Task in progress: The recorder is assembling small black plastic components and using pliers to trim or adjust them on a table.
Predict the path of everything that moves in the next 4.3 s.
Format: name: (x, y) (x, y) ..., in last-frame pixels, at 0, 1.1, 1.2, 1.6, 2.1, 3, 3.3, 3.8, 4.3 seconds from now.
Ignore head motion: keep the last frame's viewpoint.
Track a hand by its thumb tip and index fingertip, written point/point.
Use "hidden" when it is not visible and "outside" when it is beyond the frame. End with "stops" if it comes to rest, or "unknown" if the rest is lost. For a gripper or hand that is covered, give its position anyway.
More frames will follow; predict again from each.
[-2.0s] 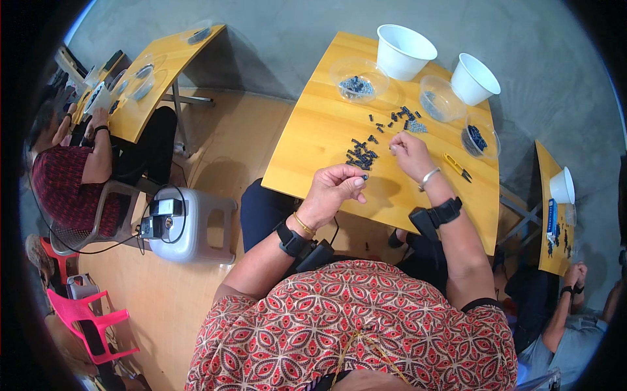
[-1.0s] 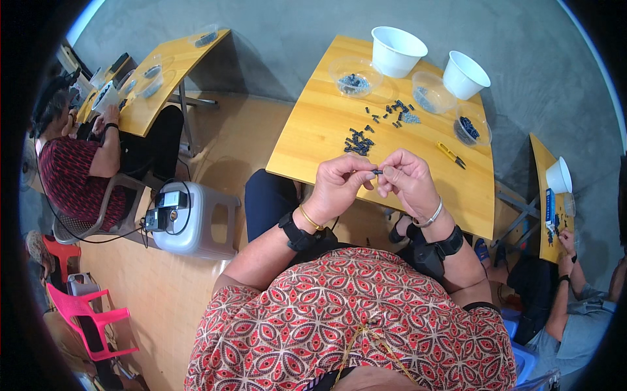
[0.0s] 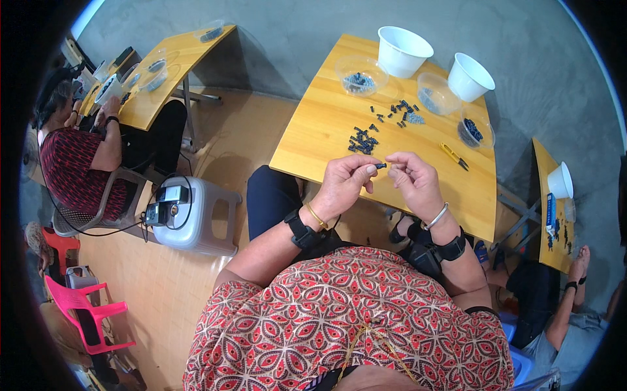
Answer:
small black plastic connector: (378, 166) (382, 167) (381, 164) (387, 168) (394, 179) hidden hidden (398, 160) (400, 164)
small black plastic sleeve: (384, 165) (388, 167) (388, 166) (391, 170) (397, 180) hidden hidden (401, 161) (407, 164)
left hand: (372, 170)/(378, 166) (376, 168)/(383, 165) (373, 165)/(383, 160) (380, 169)/(387, 167) (389, 183)/(389, 181) (387, 187)/(384, 187) (386, 188)/(382, 189) (390, 158)/(391, 165) (392, 167)/(393, 170)
right hand: (391, 172)/(388, 164) (392, 170)/(393, 168) (394, 170)/(395, 168) (393, 174)/(394, 171) (401, 184)/(399, 183) (394, 166)/(392, 169) (392, 166)/(390, 169) (398, 167)/(402, 161) (411, 169)/(414, 163)

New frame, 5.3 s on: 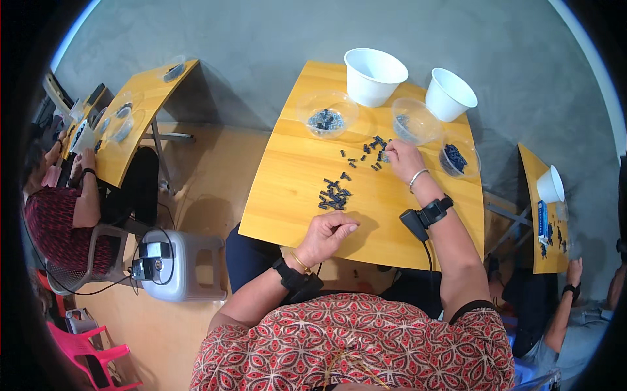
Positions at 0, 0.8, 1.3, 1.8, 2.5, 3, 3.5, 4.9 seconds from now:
small black plastic connector: (378, 164) (378, 164) (377, 174) (357, 213) (349, 198) (350, 204) (352, 209) (355, 213)
left hand: (353, 229)/(354, 228) (352, 224)/(354, 224) (350, 220)/(353, 218) (352, 212)/(354, 210) (347, 206)/(347, 195) (351, 209)/(354, 203) (347, 213)/(350, 212) (350, 220)/(352, 217)
right hand: (386, 154)/(388, 153) (381, 159)/(381, 155) (380, 179)/(382, 176) (361, 216)/(362, 213) (376, 202)/(376, 201) (354, 208)/(354, 206) (396, 168)/(394, 164) (396, 179)/(396, 175)

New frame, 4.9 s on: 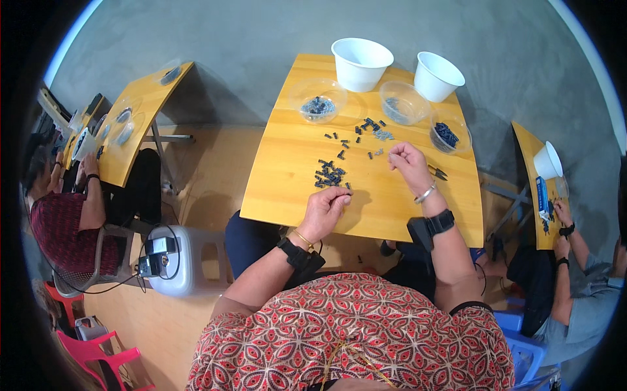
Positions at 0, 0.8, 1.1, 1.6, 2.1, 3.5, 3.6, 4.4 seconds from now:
tiny grey insert: (390, 159) (378, 181) (377, 182) (366, 187) (352, 190) hidden hidden hidden
right hand: (388, 159)/(389, 156) (384, 185)/(377, 179) (382, 188)/(373, 182) (367, 188)/(364, 185) (356, 191)/(354, 188) (351, 209)/(343, 188) (364, 187)/(357, 174) (371, 160)/(373, 158)

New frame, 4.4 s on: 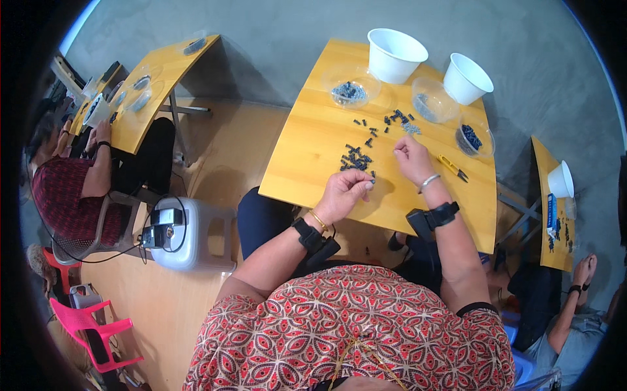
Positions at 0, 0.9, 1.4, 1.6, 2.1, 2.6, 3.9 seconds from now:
small black plastic sleeve: (396, 151) (376, 181) (375, 185) (374, 187) (376, 185) (375, 184) (382, 191)
right hand: (396, 152)/(398, 150) (380, 182)/(378, 181) (379, 185)/(378, 184) (378, 188)/(379, 188) (382, 188)/(378, 183) (378, 188)/(378, 190) (382, 193)/(381, 195)

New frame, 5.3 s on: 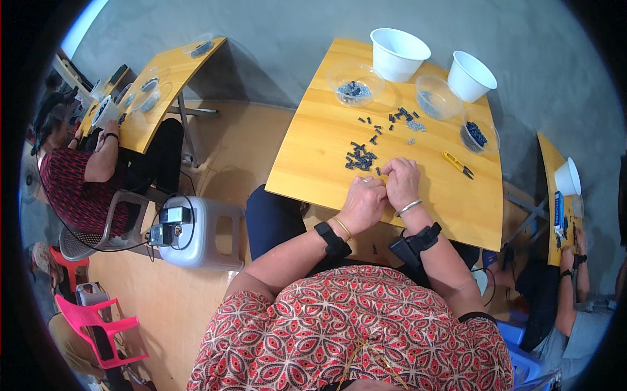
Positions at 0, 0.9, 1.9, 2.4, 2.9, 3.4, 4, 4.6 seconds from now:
left hand: (383, 201)/(381, 201) (378, 177)/(376, 183) (380, 179)/(382, 179) (368, 182)/(371, 180) (371, 186)/(373, 183) (370, 187)/(373, 185) (367, 176)/(370, 170) (368, 180)/(373, 178)
right hand: (390, 171)/(385, 171) (394, 172)/(395, 167) (395, 182)/(397, 176) (466, 143)/(467, 139) (422, 122)/(421, 121) (416, 116)/(418, 115) (369, 181)/(367, 174) (411, 144)/(412, 141)

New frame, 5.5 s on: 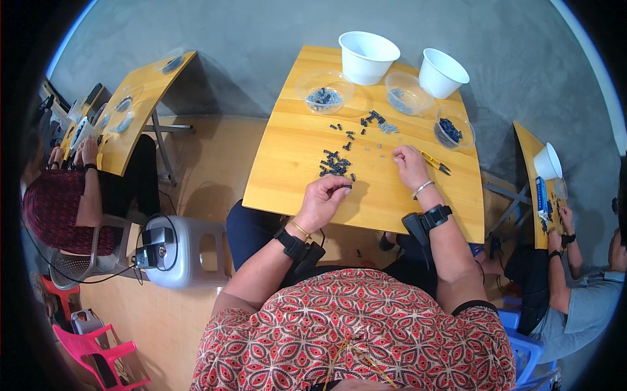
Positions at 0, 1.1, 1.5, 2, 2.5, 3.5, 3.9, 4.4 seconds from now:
small black plastic connector: (349, 187) (337, 179) (348, 182) (355, 184) (355, 185) (349, 187) (347, 190) (346, 183)
tiny grey insert: (395, 156) (366, 179) (366, 176) (364, 180) (358, 183) hidden hidden hidden
left hand: (346, 192)/(348, 186) (329, 183)/(336, 177) (338, 187)/(346, 180) (345, 189)/(350, 183) (347, 190)/(351, 186) (343, 193)/(347, 189) (339, 193)/(343, 189) (338, 187)/(343, 182)
right hand: (396, 161)/(396, 155) (370, 180)/(366, 178) (369, 178)/(367, 174) (368, 180)/(366, 177) (362, 184)/(360, 183) (373, 175)/(371, 167) (354, 147)/(352, 145) (367, 163)/(367, 160)

